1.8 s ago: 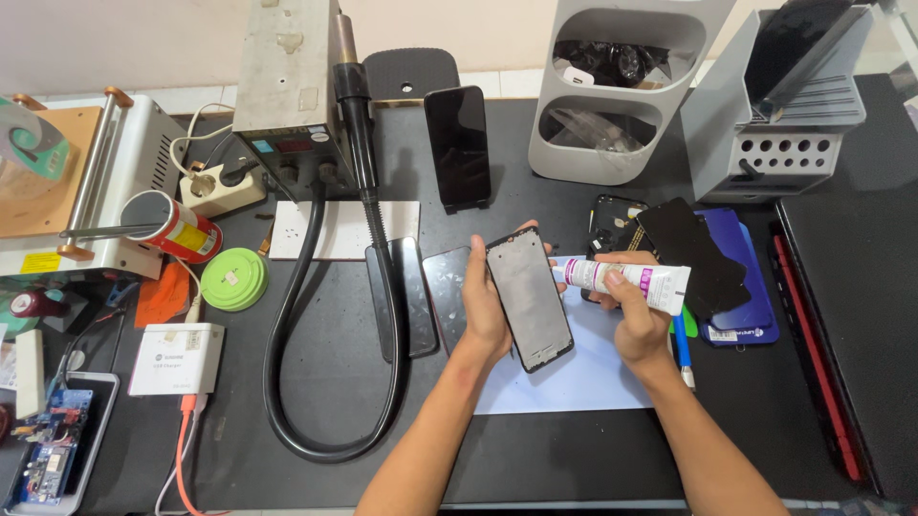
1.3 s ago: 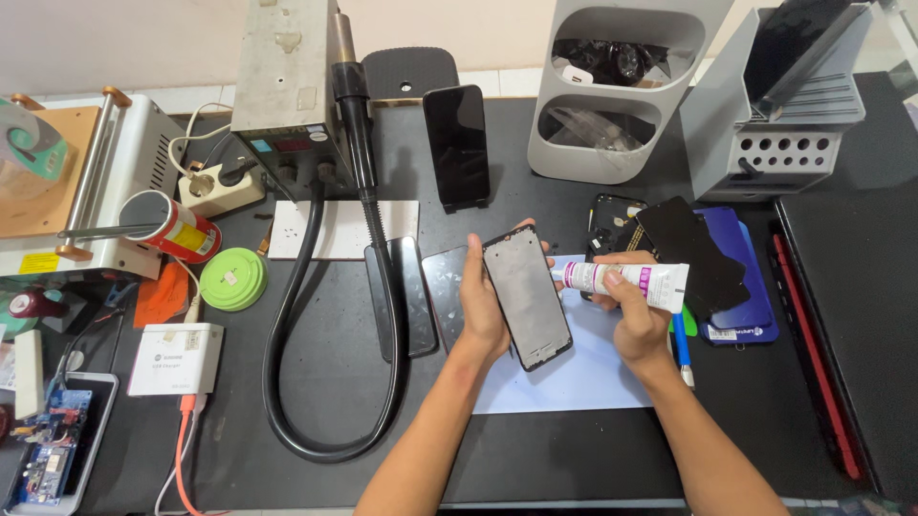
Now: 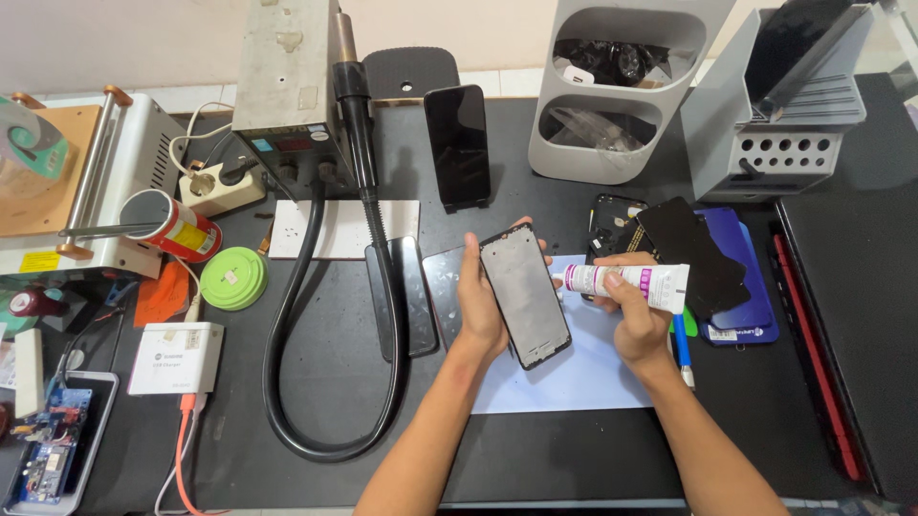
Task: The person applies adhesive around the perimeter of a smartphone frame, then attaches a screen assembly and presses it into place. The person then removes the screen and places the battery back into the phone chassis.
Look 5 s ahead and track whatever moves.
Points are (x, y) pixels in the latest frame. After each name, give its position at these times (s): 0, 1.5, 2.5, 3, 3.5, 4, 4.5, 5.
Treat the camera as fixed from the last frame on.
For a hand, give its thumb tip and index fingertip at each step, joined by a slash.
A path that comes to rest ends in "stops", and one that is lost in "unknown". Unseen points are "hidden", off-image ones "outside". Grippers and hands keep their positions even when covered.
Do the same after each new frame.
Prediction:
left hand: (466, 236)/(529, 221) (460, 234)/(522, 218) (457, 232)/(519, 217) (453, 232)/(518, 216) (450, 232)/(514, 214) stops

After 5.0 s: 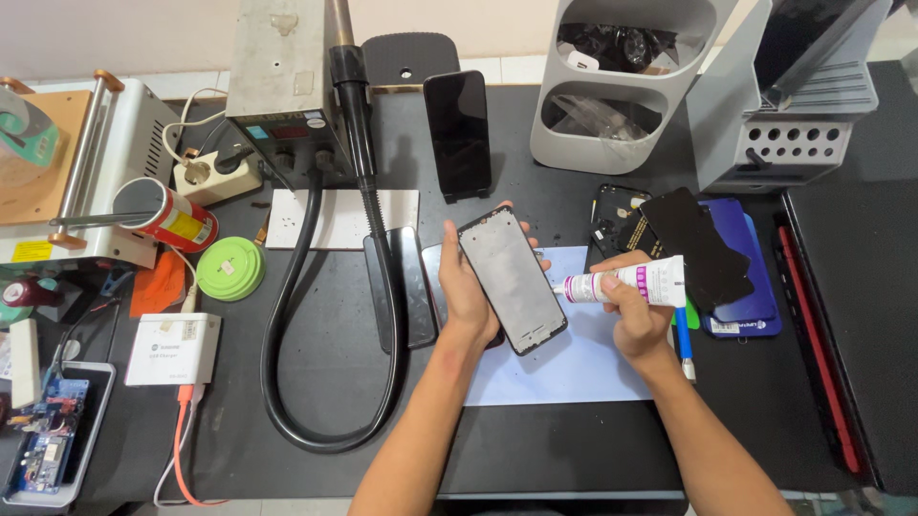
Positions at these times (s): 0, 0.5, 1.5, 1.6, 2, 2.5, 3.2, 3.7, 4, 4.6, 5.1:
smartphone frame with grey inner plate: (512, 281) (510, 279) (505, 277) (504, 277) (504, 276) (503, 276) (499, 274) (497, 274) (495, 273) stops
left hand: (445, 223)/(509, 203) (442, 221)/(508, 202) (436, 222)/(500, 202) (435, 223)/(499, 203) (436, 222)/(499, 201) (434, 222)/(498, 201) (428, 223)/(491, 202) (427, 225)/(487, 200) (424, 223)/(485, 202) (419, 223)/(480, 201) (416, 223)/(476, 199)

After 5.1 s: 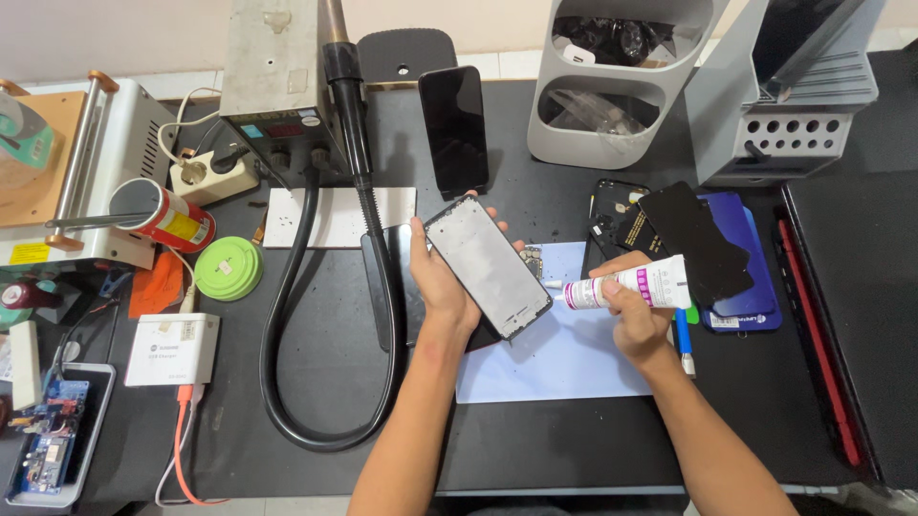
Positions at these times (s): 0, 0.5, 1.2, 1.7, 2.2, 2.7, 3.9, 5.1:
smartphone frame with grey inner plate: (488, 268) (489, 269) (486, 272) (486, 274) (511, 286) (528, 295) stops
white and magenta adhesive tube: (624, 288) (644, 248) (646, 233) (560, 281) (606, 253) (620, 248) (611, 260) (627, 231)
small white tube cap: (552, 284) (552, 284) (552, 284) (566, 266) (580, 248) (585, 244) hidden (560, 258)
left hand: (414, 221)/(474, 196) (416, 221)/(476, 197) (422, 218)/(484, 200) (428, 212)/(485, 197) (458, 220)/(511, 211) (475, 219)/(515, 217) (571, 276)/(568, 257) (559, 267)/(557, 252)
right hand: (615, 288)/(600, 283) (650, 238)/(625, 242) (655, 223)/(630, 241) (562, 299)/(563, 277) (583, 262)/(600, 265) (583, 255)/(591, 254) (580, 267)/(579, 276) (622, 224)/(587, 240)

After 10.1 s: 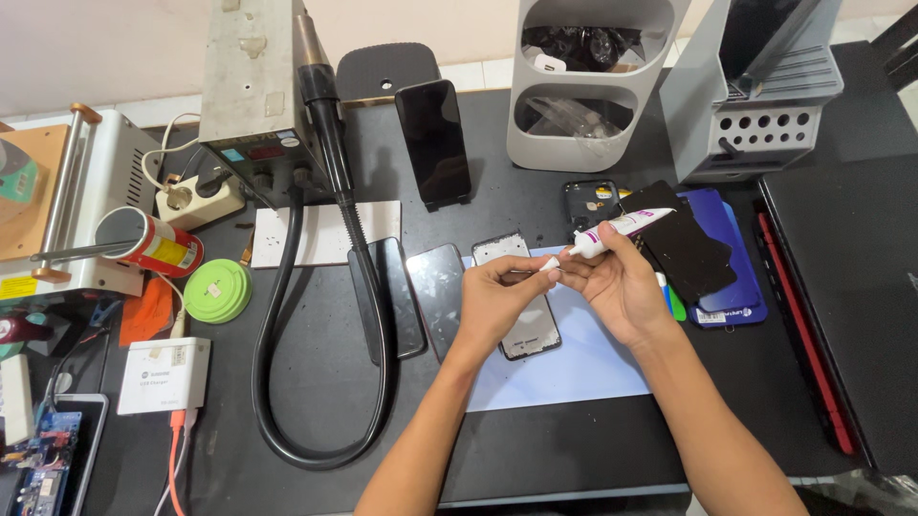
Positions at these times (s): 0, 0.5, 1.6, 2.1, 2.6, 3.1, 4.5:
white and magenta adhesive tube: (618, 228) (618, 228) (607, 240) (603, 246) (603, 228) (605, 236) (551, 246)
left hand: (552, 274)/(548, 260) (552, 275)/(548, 261) (543, 268)/(540, 257) (528, 255)/(531, 242) (540, 270)/(536, 257) (537, 265)/(540, 256) (510, 264)/(479, 239)
right hand: (608, 227)/(584, 244) (608, 227)/(586, 243) (570, 256)/(561, 249) (568, 261)/(563, 237) (568, 255)/(567, 237) (562, 261)/(556, 250) (543, 264)/(574, 255)

